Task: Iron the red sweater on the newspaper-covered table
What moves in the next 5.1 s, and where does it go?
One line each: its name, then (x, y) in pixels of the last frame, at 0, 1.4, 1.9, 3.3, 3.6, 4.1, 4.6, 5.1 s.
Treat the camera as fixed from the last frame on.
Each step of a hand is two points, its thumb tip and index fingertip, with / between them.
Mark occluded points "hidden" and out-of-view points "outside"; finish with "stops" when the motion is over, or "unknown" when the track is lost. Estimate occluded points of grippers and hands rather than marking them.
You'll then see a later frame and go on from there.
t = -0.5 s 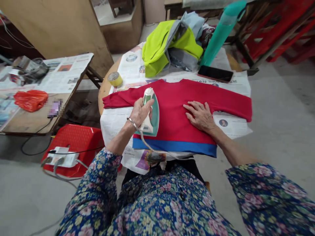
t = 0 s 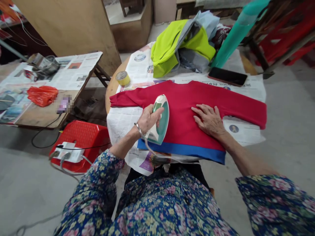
green and white iron: (158, 121) hidden (174, 127) (178, 109) (162, 95) (162, 133) (158, 112) (162, 112)
right hand: (194, 116)/(188, 108) (191, 114)/(186, 106) (190, 114)/(186, 107) (190, 114)/(186, 107) (190, 114)/(187, 106) (191, 114)/(187, 106) (191, 114)/(187, 106) (195, 92)/(196, 84)

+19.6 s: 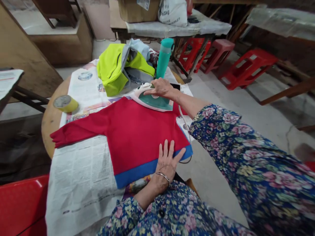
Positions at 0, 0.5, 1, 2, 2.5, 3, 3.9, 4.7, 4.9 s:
green and white iron: (153, 97) (144, 123) (142, 95) (128, 105) (141, 134) (148, 162) (150, 144) (136, 125) (132, 120)
left hand: (170, 159)/(182, 147) (171, 159)/(185, 149) (174, 160)/(185, 149) (179, 160)/(186, 151) (178, 160)/(188, 154) (181, 160)/(186, 153) (177, 161)/(181, 154) (179, 163)/(182, 159) (177, 161)/(181, 156)
right hand: (141, 94)/(149, 90) (134, 122)/(142, 114) (127, 90)/(138, 85) (112, 102)/(121, 96) (132, 134)/(141, 127) (143, 163)/(144, 154) (143, 145)/(142, 138) unknown

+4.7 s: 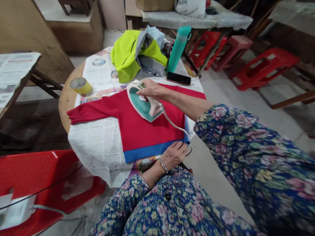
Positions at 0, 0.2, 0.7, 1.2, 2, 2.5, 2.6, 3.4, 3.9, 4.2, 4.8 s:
green and white iron: (146, 110) (142, 105) (181, 127) (206, 124) (213, 127) (192, 101) (196, 103) (197, 128) (180, 99) (181, 98) (161, 101)
left hand: (183, 151)/(186, 149) (181, 149)/(185, 146) (179, 153)/(182, 155) (173, 145)/(178, 147) (172, 132)/(175, 122) (185, 140)/(191, 133) (185, 140)/(192, 132) (172, 149)/(182, 144) (173, 153)/(182, 147) (174, 154)/(185, 147) (176, 154)/(185, 148)

